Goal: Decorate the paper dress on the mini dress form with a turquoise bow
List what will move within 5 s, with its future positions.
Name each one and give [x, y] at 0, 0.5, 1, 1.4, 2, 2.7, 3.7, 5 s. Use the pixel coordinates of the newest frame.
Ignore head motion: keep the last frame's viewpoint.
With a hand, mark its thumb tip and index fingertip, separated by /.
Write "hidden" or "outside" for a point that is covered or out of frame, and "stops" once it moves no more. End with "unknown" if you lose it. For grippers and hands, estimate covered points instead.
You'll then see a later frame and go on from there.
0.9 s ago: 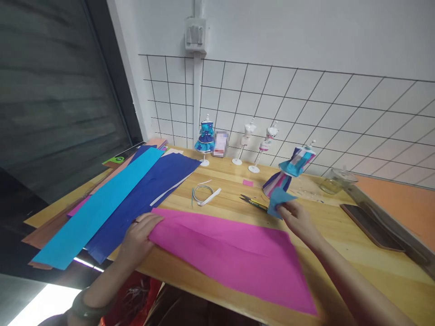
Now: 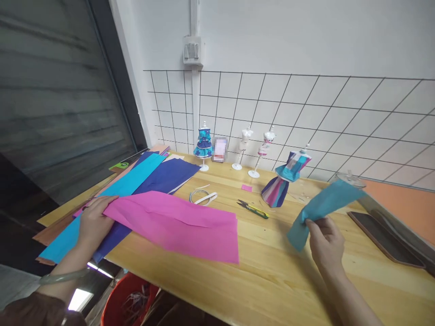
short turquoise paper strip: [321, 207] [276, 215] [269, 219] [258, 233] [243, 224] [242, 215] [246, 212] [262, 250]
large pink paper sheet: [178, 224] [182, 228] [179, 229] [163, 220] stops
left hand: [114, 205]/[119, 198] [117, 205]/[127, 196] [141, 206]/[153, 196] [246, 227]/[251, 238] [232, 206]/[232, 205] [226, 205]/[223, 204] [222, 201]/[219, 194] [233, 248]/[240, 253]
right hand: [306, 219]/[307, 218] [276, 227]/[275, 215] [271, 228]/[271, 217] [263, 240]/[258, 223] [263, 238]/[260, 218] [271, 228]/[272, 217] [284, 226]/[285, 218] [311, 284]/[302, 276]

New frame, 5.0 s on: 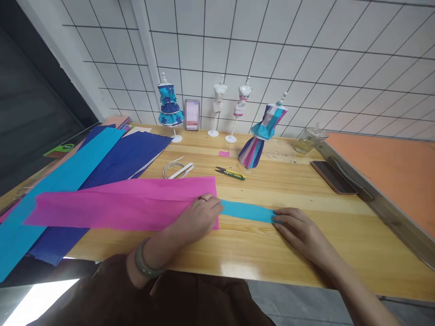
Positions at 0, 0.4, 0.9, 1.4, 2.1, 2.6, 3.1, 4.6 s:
left hand: [212, 214]/[219, 217] [237, 219]/[233, 222] [238, 221]/[234, 220] [237, 218]/[233, 219] [234, 215]/[231, 218] [233, 212]/[230, 216] [227, 210]/[224, 216] [210, 203]/[202, 208]
right hand: [279, 226]/[273, 222] [278, 230]/[272, 224] [277, 229]/[271, 224] [278, 224]/[274, 223] [275, 225]/[271, 222] [272, 230]/[269, 221] [277, 224]/[275, 228] [275, 220]/[283, 230]

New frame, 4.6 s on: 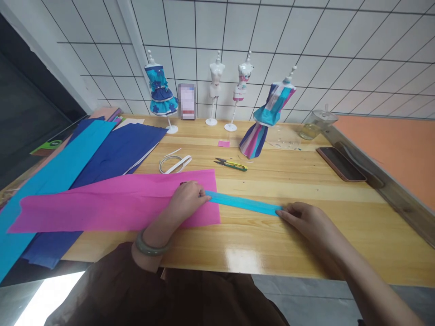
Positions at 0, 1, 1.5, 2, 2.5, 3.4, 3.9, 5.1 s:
left hand: [210, 197]/[201, 203] [214, 205]/[215, 210] [220, 199]/[219, 199] [219, 200]/[218, 197] [219, 199]/[218, 199] [210, 193]/[214, 195] [209, 193]/[215, 196] [209, 201]/[207, 205]
right hand: [279, 212]/[288, 222] [280, 221]/[269, 215] [275, 211]/[272, 210] [276, 211]/[274, 208] [280, 214]/[280, 216] [283, 220]/[270, 214] stops

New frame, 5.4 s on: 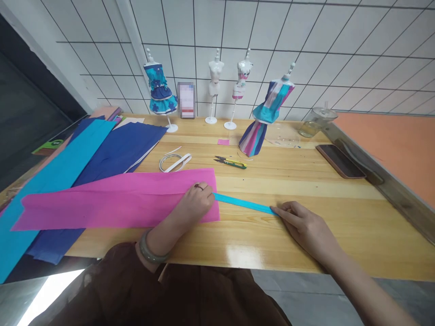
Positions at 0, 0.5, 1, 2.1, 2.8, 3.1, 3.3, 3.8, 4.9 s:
short turquoise paper strip: [239, 203] [239, 203] [239, 203] [240, 202] [238, 202] [239, 201] [248, 204] stops
left hand: [206, 198]/[206, 202] [209, 198]/[210, 198] [207, 198]/[209, 198] [204, 196]/[208, 193] [191, 197]/[201, 191] [218, 203]/[224, 194] [249, 230]/[247, 202] [250, 233]/[246, 203] [246, 228]/[246, 204]
right hand: [284, 217]/[271, 209] [288, 219]/[275, 209] [288, 221]/[274, 209] [284, 223]/[272, 212] [284, 223]/[272, 212] [284, 223]/[274, 211] [284, 223]/[273, 211] [277, 221]/[265, 203] [244, 228]/[249, 202]

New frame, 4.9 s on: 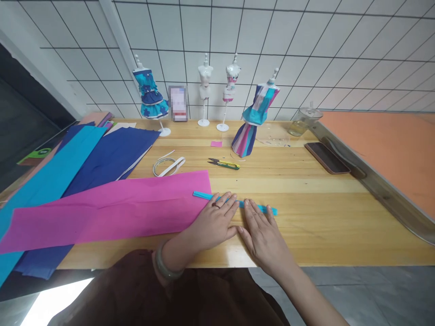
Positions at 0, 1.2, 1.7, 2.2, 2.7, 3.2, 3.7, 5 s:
short turquoise paper strip: [241, 204] [233, 203] [232, 202] [232, 203] [232, 203] [239, 204] [234, 204] [232, 205]
large pink paper sheet: [116, 210] [116, 210] [116, 210] [116, 210] [116, 210] [116, 210] [116, 210] [160, 170]
left hand: [240, 228]/[240, 204] [207, 207]/[205, 189] [196, 193]/[200, 193] [194, 194]/[198, 196] [189, 199]/[197, 194] [234, 223]/[232, 201] [230, 230]/[226, 201] [178, 190]/[190, 184]
right hand: [239, 229]/[243, 202] [264, 225]/[262, 212] [260, 216]/[249, 209] [260, 218]/[249, 212] [261, 219]/[250, 208] [258, 220]/[248, 209] [258, 221]/[248, 210] [265, 218]/[256, 211]

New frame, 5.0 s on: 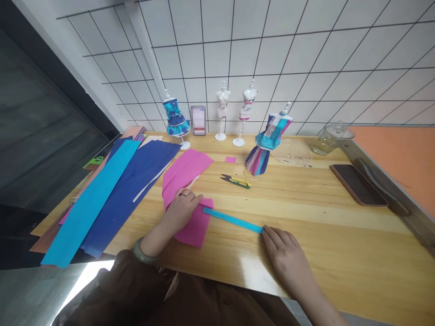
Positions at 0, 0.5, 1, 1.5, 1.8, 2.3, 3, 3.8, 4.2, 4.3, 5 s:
short turquoise paper strip: [239, 223] [238, 222] [244, 225] [242, 224] [242, 224] [249, 226] stops
large pink paper sheet: [178, 183] [142, 190] [143, 198] stops
left hand: [192, 203]/[203, 198] [174, 210]/[179, 213] [237, 229]/[237, 229] [236, 228]/[234, 231] [236, 227]/[233, 231] [244, 231]/[242, 232] [244, 224]/[243, 226] [242, 221]/[240, 225] [242, 221]/[240, 224] [242, 222]/[240, 223] [243, 226]/[240, 227]
right hand: [270, 243]/[262, 233] [270, 243]/[263, 233] [268, 242]/[262, 233] [264, 239]/[262, 226] [268, 239]/[261, 231] [266, 240]/[259, 232] [274, 236]/[273, 238] [276, 233]/[277, 240] [280, 235]/[281, 242] [280, 235]/[282, 242] [278, 237]/[278, 239]

